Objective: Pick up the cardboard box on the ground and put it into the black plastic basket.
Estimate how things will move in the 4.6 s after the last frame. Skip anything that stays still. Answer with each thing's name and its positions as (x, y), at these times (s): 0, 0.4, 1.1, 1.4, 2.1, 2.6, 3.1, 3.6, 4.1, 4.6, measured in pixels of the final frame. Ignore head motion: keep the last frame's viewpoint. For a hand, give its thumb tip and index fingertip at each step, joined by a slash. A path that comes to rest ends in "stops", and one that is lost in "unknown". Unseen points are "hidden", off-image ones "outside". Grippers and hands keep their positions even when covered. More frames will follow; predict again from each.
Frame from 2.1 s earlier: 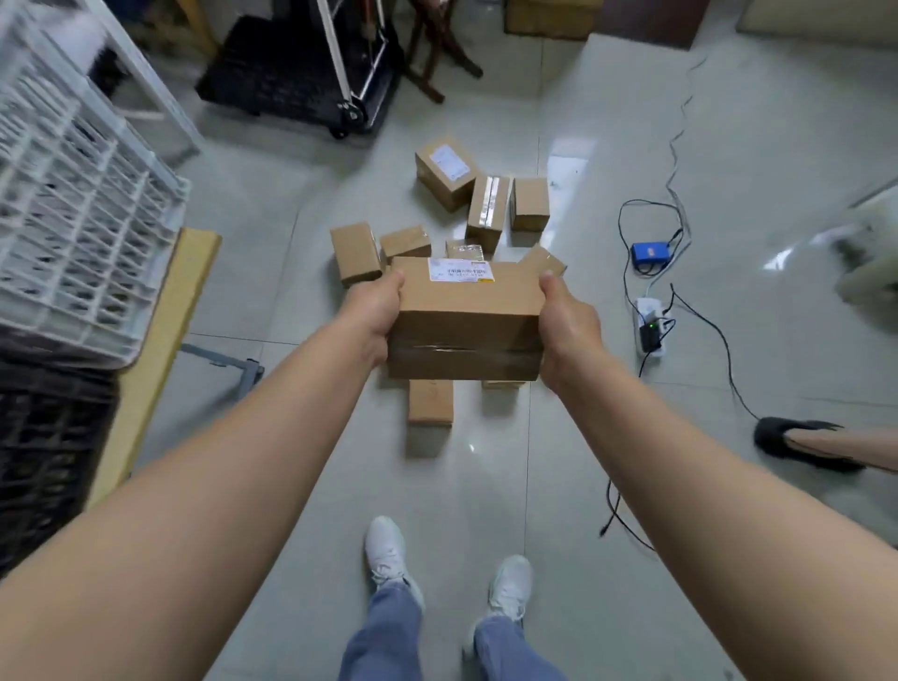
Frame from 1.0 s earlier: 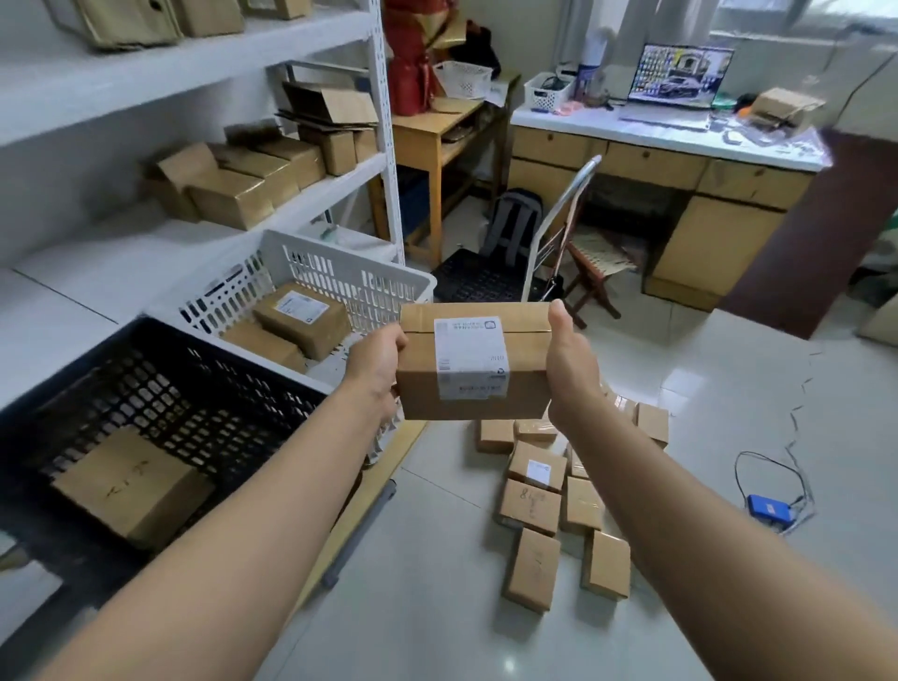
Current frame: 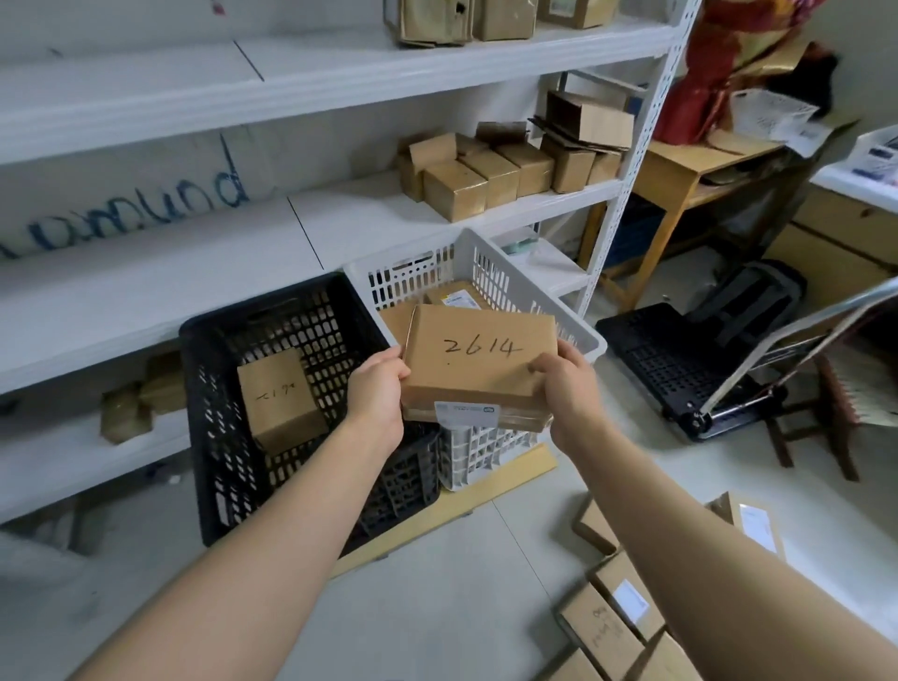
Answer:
cardboard box marked 2614: (478, 365) (442, 348) (315, 389) (336, 381) (350, 383) (346, 378) (343, 369) stops
left hand: (402, 377)/(401, 348) (365, 348)/(367, 335) (241, 350)/(240, 342) (272, 342)/(274, 334) (307, 336)/(301, 335) (302, 335)/(296, 335) (272, 260)/(277, 257) (373, 290)/(378, 305) (717, 577)/(725, 602) outside
right hand: (534, 369)/(529, 341) (488, 319)/(492, 310) (327, 339)/(347, 346) (345, 355)/(357, 367) (353, 358)/(360, 376) (351, 357)/(351, 367) (304, 254)/(292, 265) (428, 307)/(408, 328) outside outside

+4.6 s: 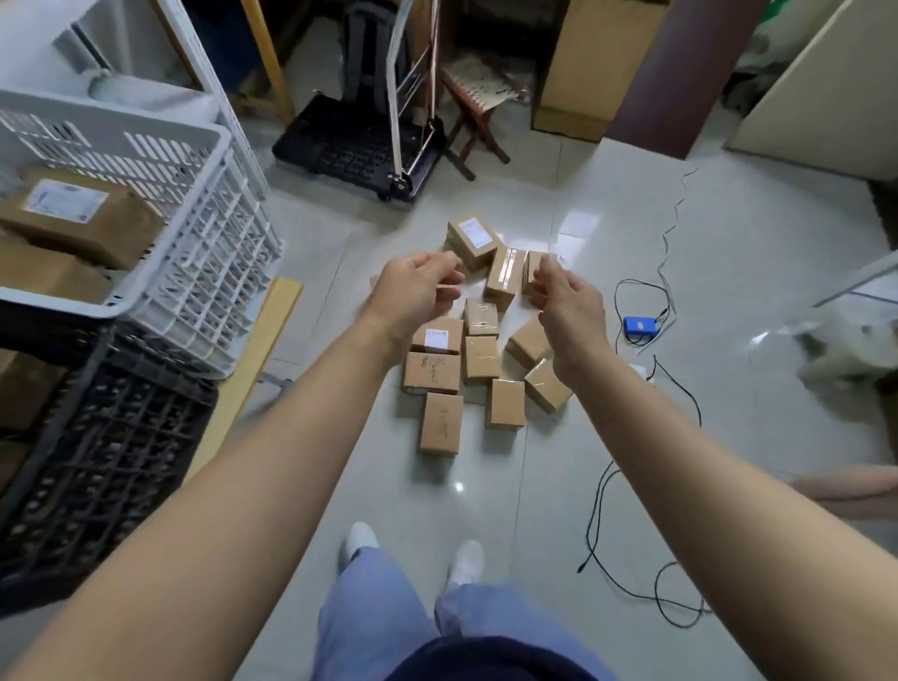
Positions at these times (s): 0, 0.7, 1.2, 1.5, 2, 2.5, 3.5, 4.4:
cardboard box marked 2616: (441, 423) (441, 423) (441, 423) (441, 423) (442, 424) (436, 427) (177, 223) outside
left hand: (452, 257)/(464, 269) (398, 257)/(404, 263) (416, 343)/(424, 344) (417, 396)/(421, 396) (427, 436)/(431, 440) (407, 434)/(418, 440) (47, 236)/(52, 246) outside
right hand: (545, 254)/(521, 284) (456, 241)/(451, 265) (441, 293)/(444, 311) (437, 337)/(442, 352) (438, 383)/(445, 389) (430, 389)/(440, 394) (205, 127)/(224, 156) outside

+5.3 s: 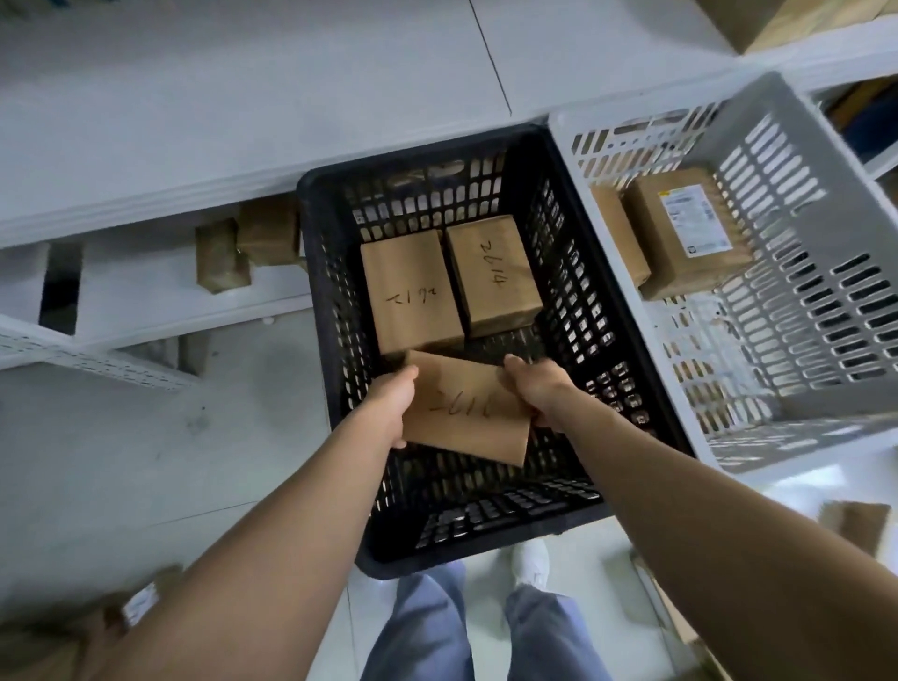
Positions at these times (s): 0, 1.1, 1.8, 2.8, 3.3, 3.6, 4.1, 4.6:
cardboard box marked 2616: (467, 407) (440, 404) (506, 499) stops
cardboard box marked 2618: (683, 594) (683, 594) (683, 594) (683, 594) (686, 596) (667, 587) (783, 615) outside
left hand: (412, 365)/(396, 378) (415, 327)/(420, 331) outside outside (712, 568)/(703, 574) (689, 565)/(670, 564) (810, 579)/(791, 587) outside
right hand: (505, 353)/(520, 372) (466, 356)/(472, 364) outside outside (749, 631)/(723, 627) (715, 615)/(699, 626) (879, 670)/(839, 660) outside

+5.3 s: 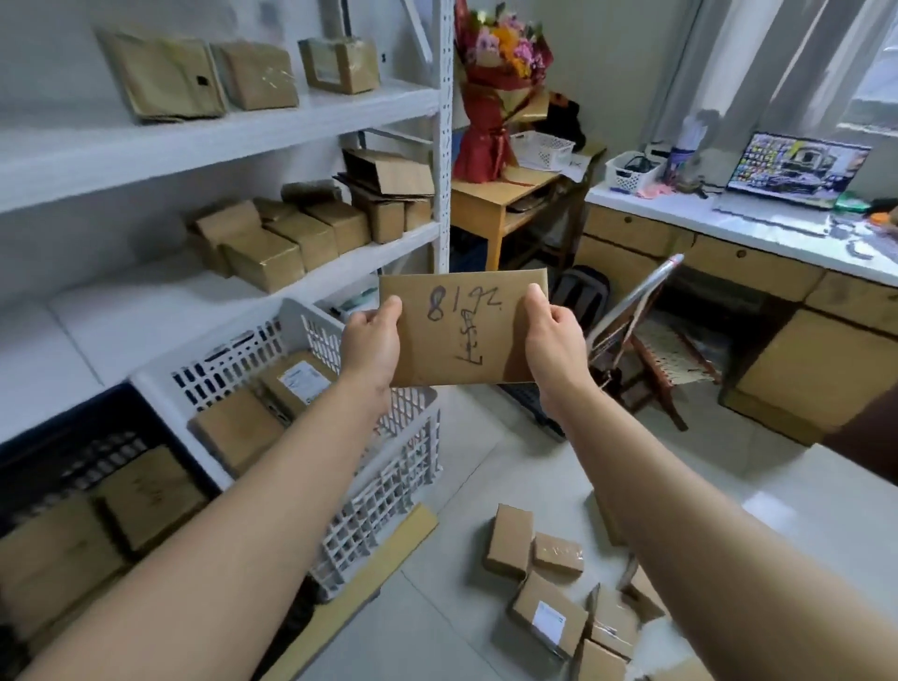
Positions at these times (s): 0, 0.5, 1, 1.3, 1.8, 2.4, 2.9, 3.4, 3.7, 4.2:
cardboard box marked 2618: (463, 327) (219, 405) (111, 516) (133, 556) (207, 569) (221, 573) (219, 584) stops
left hand: (393, 296)/(393, 313) (94, 412)/(122, 425) outside (4, 614)/(13, 623) (130, 624)/(125, 634) (157, 616)/(164, 616) (78, 621)/(99, 628) outside outside (235, 330)/(261, 352)
right hand: (536, 284)/(524, 309) (254, 335)/(260, 359) (80, 434)/(117, 446) (54, 481)/(98, 492) (158, 503)/(148, 497) (189, 521)/(192, 522) (99, 517)/(128, 511) outside (16, 344)/(22, 372) (324, 328)/(321, 351)

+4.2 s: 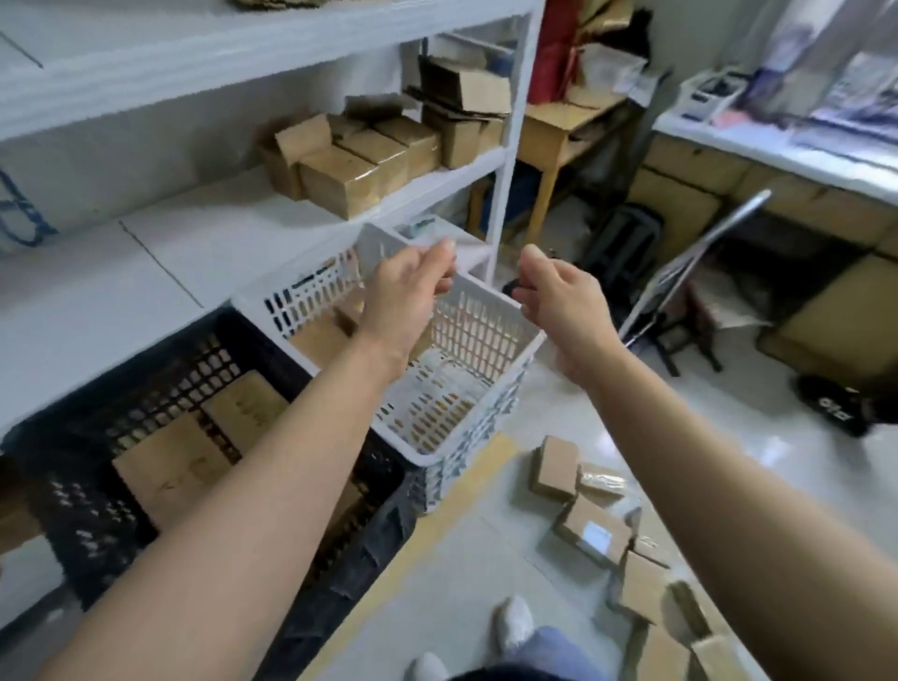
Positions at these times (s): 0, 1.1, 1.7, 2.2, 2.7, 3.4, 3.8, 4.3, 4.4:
cardboard box marked 2617: (595, 531) (595, 531) (595, 531) (595, 531) (595, 531) (600, 532) (670, 473) (771, 363) (785, 344)
left hand: (448, 241)/(460, 267) outside (833, 330)/(828, 358) (677, 418)/(679, 436) (604, 479)/(600, 492) (590, 499)/(587, 511) (653, 437)/(651, 457) (725, 310)/(716, 344) (733, 290)/(727, 322)
right hand: (526, 244)/(510, 270) outside (896, 400)/(866, 414) (730, 466)/(711, 479) (654, 518)/(642, 535) (635, 524)/(627, 539) (714, 469)/(701, 481) (856, 360)/(828, 376) (877, 337)/(831, 356)

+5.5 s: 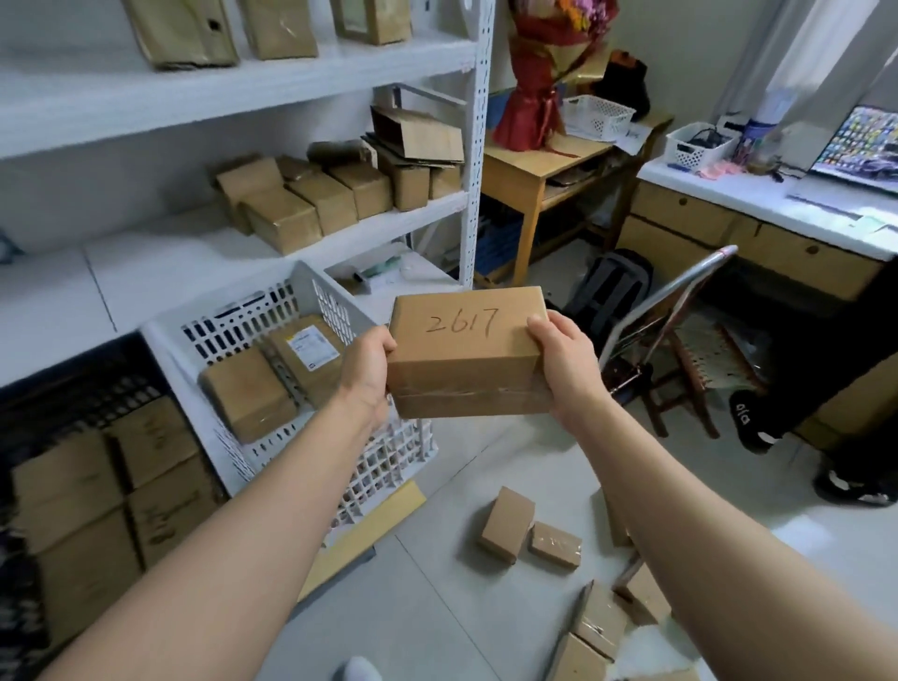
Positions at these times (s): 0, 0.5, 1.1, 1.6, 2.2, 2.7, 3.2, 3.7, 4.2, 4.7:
cardboard box marked 2617: (469, 351) (248, 324) (2, 373) outside (13, 466) outside (17, 459) (17, 459) (17, 459) hidden
left hand: (393, 345)/(390, 348) (182, 343)/(180, 336) outside outside outside outside outside outside (51, 266)/(110, 276) (443, 340)/(471, 357)
right hand: (530, 317)/(520, 314) (300, 281)/(298, 274) (59, 318)/(70, 317) (19, 383)/(15, 374) (40, 430)/(55, 401) (6, 421)/(43, 403) outside outside (174, 250)/(170, 276) (559, 362)/(536, 381)

